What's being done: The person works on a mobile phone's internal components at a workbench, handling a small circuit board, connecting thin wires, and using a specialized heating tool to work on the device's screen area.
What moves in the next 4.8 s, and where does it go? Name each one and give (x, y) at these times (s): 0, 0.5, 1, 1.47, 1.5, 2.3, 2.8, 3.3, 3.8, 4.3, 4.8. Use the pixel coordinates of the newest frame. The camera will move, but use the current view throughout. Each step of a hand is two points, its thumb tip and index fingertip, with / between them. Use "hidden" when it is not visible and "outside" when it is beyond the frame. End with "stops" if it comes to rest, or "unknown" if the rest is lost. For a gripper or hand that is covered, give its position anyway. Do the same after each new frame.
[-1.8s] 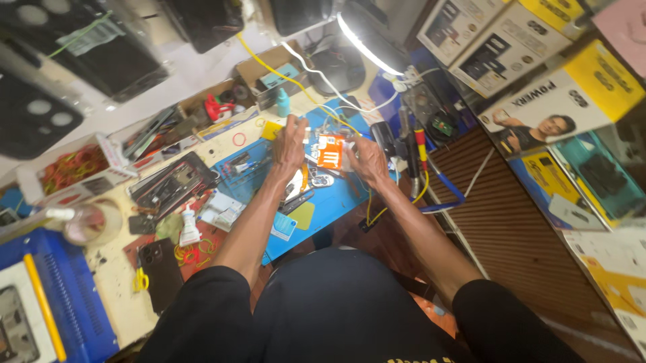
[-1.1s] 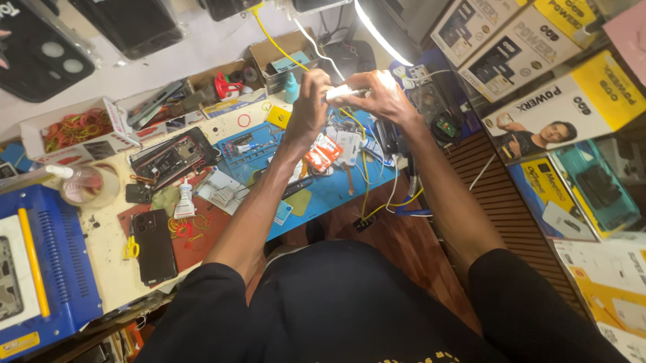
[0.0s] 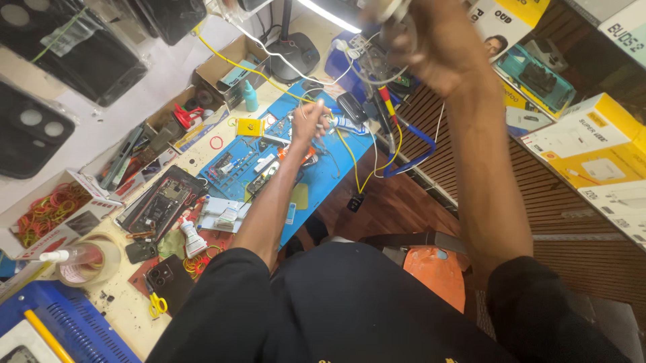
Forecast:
white charger with cable: (389, 10) (329, 105) (376, 74) (376, 132) (381, 135) (537, 290) outside hidden hidden hidden hidden
left hand: (323, 103)/(328, 112) (312, 80)/(317, 80) (304, 128)/(298, 102) (318, 115)/(325, 117) (319, 114)/(326, 115) (593, 305)/(597, 319) unknown
right hand: outside/(389, 10) (338, 104)/(320, 102) (394, 79)/(371, 77) (403, 138)/(383, 140) (407, 143)/(388, 144) (581, 327)/(573, 304) outside unknown

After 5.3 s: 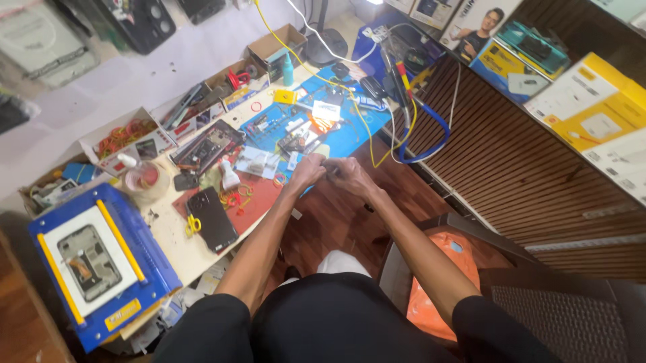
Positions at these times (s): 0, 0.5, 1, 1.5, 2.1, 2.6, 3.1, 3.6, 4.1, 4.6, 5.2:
orange and white packet: (321, 123) (321, 123) (315, 118) (324, 136) stops
small white and blue box: (326, 111) (326, 111) (326, 111) (323, 102) hidden hidden hidden (316, 104) (303, 82) (245, 48) (215, 51)
left hand: (321, 169)/(323, 164) (276, 129)/(276, 127) (293, 101)/(297, 99) (306, 102)/(308, 104) (269, 100)/(270, 100) (190, 89)/(194, 94) (231, 70)/(239, 77) (308, 99)/(300, 101) (296, 83)/(291, 86) (241, 41)/(238, 47) (208, 43)/(204, 48)
right hand: (331, 176)/(325, 166) (322, 113)/(321, 108) (327, 102)/(324, 78) (332, 91)/(335, 93) (294, 89)/(294, 86) (207, 76)/(207, 80) (253, 67)/(250, 68) (322, 93)/(328, 86) (305, 73)/(308, 69) (312, 67)/(315, 71) (299, 69)/(302, 73)

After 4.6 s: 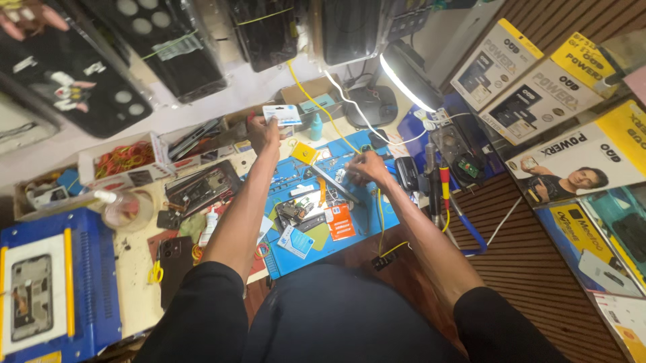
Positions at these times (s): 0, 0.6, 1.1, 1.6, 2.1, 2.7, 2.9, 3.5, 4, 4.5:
small white and blue box: (282, 115) (246, 112) (246, 109) (270, 99) (253, 118) (285, 91) (303, 90) (308, 112) stops
left hand: (275, 117)/(270, 120) (237, 111)/(231, 114) (233, 107)/(227, 110) (251, 94)/(243, 90) (223, 102)/(219, 104) (267, 93)/(266, 100) (283, 90)/(281, 93) (329, 157)/(330, 161) (336, 188)/(336, 183) (317, 179)/(316, 174)
right hand: (347, 166)/(349, 167) (331, 164)/(334, 165) (318, 167)/(321, 170) (312, 144)/(320, 152) (295, 102)/(288, 94) (306, 97)/(304, 88) (308, 97)/(306, 94) (369, 171)/(368, 163) (374, 197)/(374, 182) (387, 193)/(390, 190)

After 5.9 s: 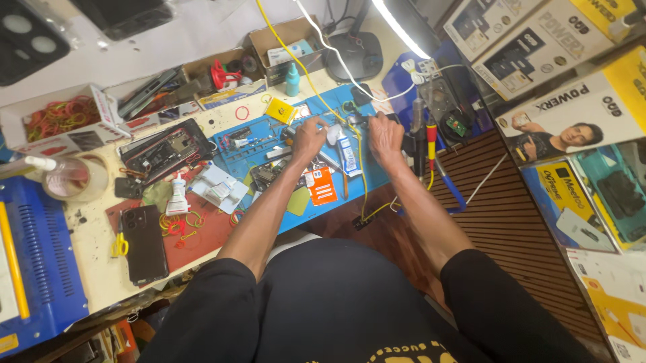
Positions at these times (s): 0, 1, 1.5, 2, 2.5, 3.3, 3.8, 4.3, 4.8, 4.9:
blue-handled hand tools: hidden (343, 124) (324, 105) (297, 144) (261, 148) (159, 99) (164, 84) stops
small grey square case: (334, 134) (320, 130) hidden hidden hidden hidden hidden hidden hidden hidden
left hand: (327, 129)/(326, 127) (323, 121)/(311, 112) (309, 115)/(306, 109) (295, 134)/(306, 125) (247, 149)/(250, 140) (143, 131)/(155, 128) (231, 98)/(235, 98) (317, 130)/(319, 129) (277, 142)/(270, 133) (275, 141)/(266, 132)
right hand: (375, 126)/(374, 127) (341, 132)/(340, 122) (325, 119)/(326, 106) (311, 128)/(307, 126) (259, 156)/(255, 146) (156, 70)/(144, 55) (241, 104)/(232, 95) (344, 140)/(346, 136) (361, 168)/(365, 161) (359, 167)/(364, 161)

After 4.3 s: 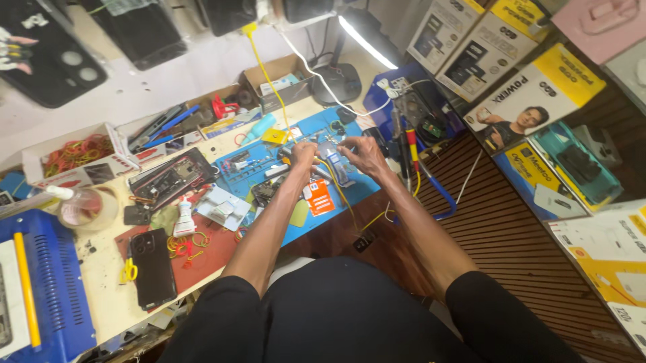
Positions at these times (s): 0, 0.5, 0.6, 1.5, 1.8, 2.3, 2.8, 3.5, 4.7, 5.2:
teal plastic bottle: (260, 128) (260, 128) (260, 128) (261, 118) (258, 118) (255, 110) (253, 106) (224, 112) stops
yellow power cord with plug: (283, 105) (283, 105) (283, 105) (283, 105) (283, 105) (283, 105) (283, 105) (283, 105) (269, 106) (282, 133)
left hand: (313, 147)/(314, 146) (278, 162)/(271, 155) (276, 161)/(267, 154) (253, 117)/(249, 113) (251, 106)/(246, 101) (256, 112)/(248, 103) (290, 98)/(288, 95) (212, 45)/(208, 40) (205, 18)/(209, 27) (221, 42)/(224, 53)
right hand: (339, 150)/(340, 147) (357, 176)/(360, 170) (355, 175)/(359, 170) (323, 141)/(325, 137) (312, 150)/(311, 145) (360, 156)/(368, 133) (335, 121)/(342, 123) (231, 46)/(239, 17) (217, 31)/outside (235, 81)/(239, 66)

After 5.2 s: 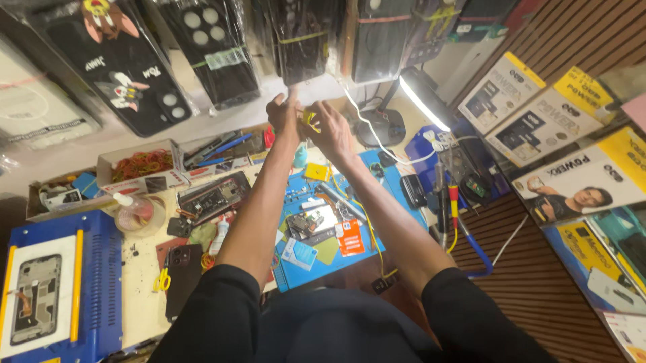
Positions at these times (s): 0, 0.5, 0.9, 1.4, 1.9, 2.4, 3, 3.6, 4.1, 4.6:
yellow power cord with plug: (330, 171) (298, 152) (314, 153) stops
black rounded case: (414, 191) (414, 191) (414, 191) (414, 191) (412, 183) (407, 181) (386, 183) (385, 190) stops
translucent plastic pouch: hidden hidden hidden hidden hidden hidden (410, 155) (403, 146) (386, 174) (385, 243)
left hand: (294, 86)/(294, 94) (343, 150)/(337, 147) (462, 289)/(449, 293) (463, 294)/(451, 297) (374, 182)/(372, 180) (370, 182)/(370, 178) (367, 170)/(369, 166) (393, 202)/(396, 207) (363, 182)/(361, 169) (378, 245)/(373, 237)
right hand: (303, 124)/(310, 112) (344, 176)/(346, 167) (394, 206)/(399, 205) (403, 201)/(411, 189) (409, 198)/(426, 177) (402, 193)/(414, 174) (404, 176)/(409, 161) (397, 163)/(401, 152) (396, 181)/(404, 172) (404, 236)/(394, 232)

